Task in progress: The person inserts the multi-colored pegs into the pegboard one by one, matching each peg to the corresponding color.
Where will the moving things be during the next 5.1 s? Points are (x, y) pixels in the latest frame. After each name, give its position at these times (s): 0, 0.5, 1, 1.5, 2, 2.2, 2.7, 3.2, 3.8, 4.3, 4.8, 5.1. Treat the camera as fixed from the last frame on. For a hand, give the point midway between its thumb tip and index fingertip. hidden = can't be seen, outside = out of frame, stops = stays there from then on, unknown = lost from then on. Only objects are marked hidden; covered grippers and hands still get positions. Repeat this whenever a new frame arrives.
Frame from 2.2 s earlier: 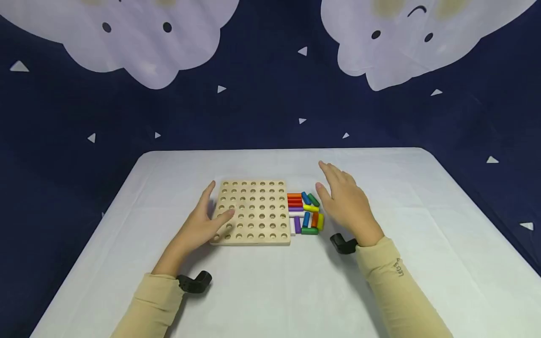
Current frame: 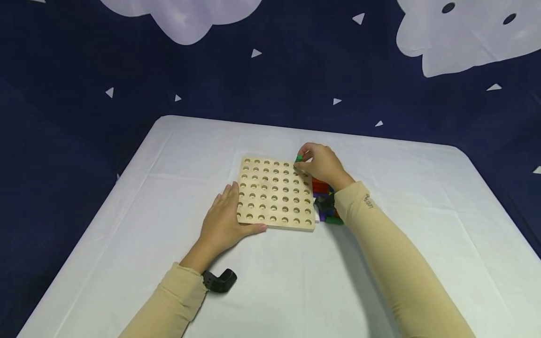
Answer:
green peg: (335, 221) (335, 221) (335, 221) (335, 221) (333, 220) (333, 220) (334, 216) (335, 195) (333, 167) (319, 161) (312, 161) (309, 161)
right hand: (297, 163) (302, 158) (332, 182) (333, 217) (333, 224) (333, 225) (334, 219) (334, 199) (332, 170) (319, 164) (310, 164) (308, 164)

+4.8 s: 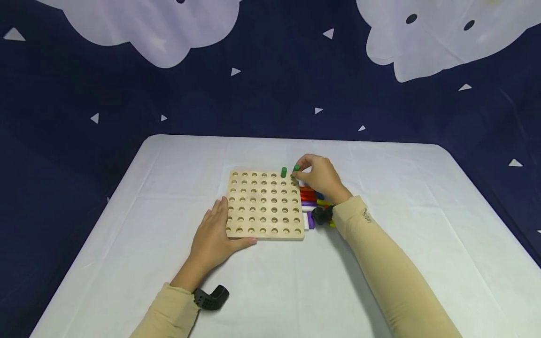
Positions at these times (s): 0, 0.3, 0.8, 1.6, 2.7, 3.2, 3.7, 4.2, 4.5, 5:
blue peg: (320, 195) (320, 195) (320, 195) (318, 190) (319, 189) (318, 184) (307, 174) (290, 175) (284, 177) (283, 180)
right hand: (295, 172) (294, 172) (295, 172) (320, 192) (319, 192) (318, 187) (306, 177) (289, 178) stops

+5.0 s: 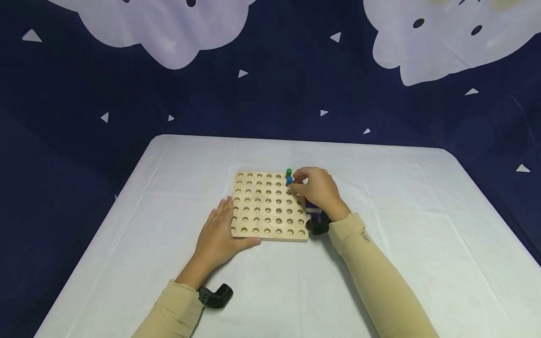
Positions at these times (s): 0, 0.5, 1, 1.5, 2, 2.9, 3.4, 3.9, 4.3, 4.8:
blue peg: (325, 218) (325, 218) (325, 213) (325, 215) (329, 207) (312, 177) (300, 178) stops
right hand: (293, 182) (326, 196) (324, 215) (327, 224) (328, 211) (310, 180) (298, 181) (301, 180) (318, 177) (327, 200)

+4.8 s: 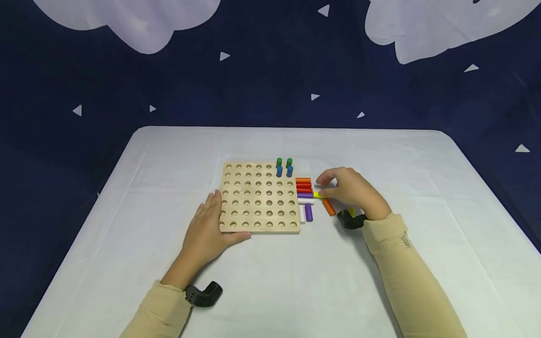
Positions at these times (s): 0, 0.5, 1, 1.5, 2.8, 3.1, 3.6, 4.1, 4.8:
yellow peg: (319, 195) (320, 196) (318, 181) (312, 177) (280, 176) (281, 176) (281, 176) (281, 177) (280, 180)
right hand: (320, 191) (319, 197) (317, 186) (313, 181) (279, 180) (280, 180) (280, 180) (280, 182) (298, 178)

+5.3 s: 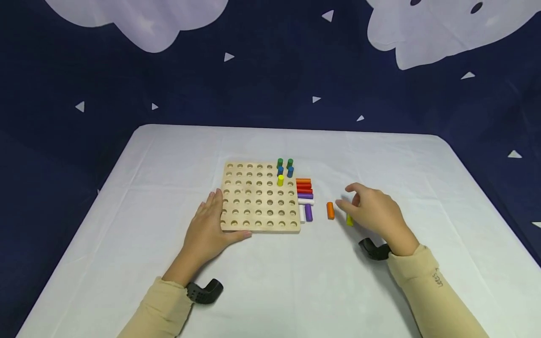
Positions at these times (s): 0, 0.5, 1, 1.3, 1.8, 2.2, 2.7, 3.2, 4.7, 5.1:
yellow peg: (349, 220) (348, 213) (340, 196) (326, 184) (304, 175) (293, 177) (292, 179) stops
orange peg: (330, 210) (330, 210) (330, 210) (330, 210) (330, 210) (330, 210) (330, 210) (330, 210) (332, 208) (330, 199)
right hand: (342, 199) (348, 212) (339, 199) (325, 188) (302, 178) (293, 179) (290, 183) (299, 184) (330, 210) (327, 202)

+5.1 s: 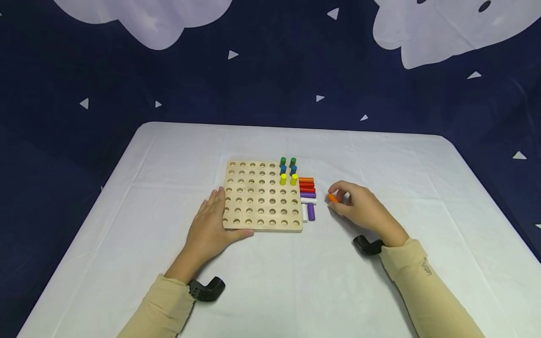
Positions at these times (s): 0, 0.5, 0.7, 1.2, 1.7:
orange peg: (332, 198) (313, 186) (303, 185) (286, 185) (285, 188)
right hand: (330, 201) (312, 189) (301, 187) (284, 190) (283, 191)

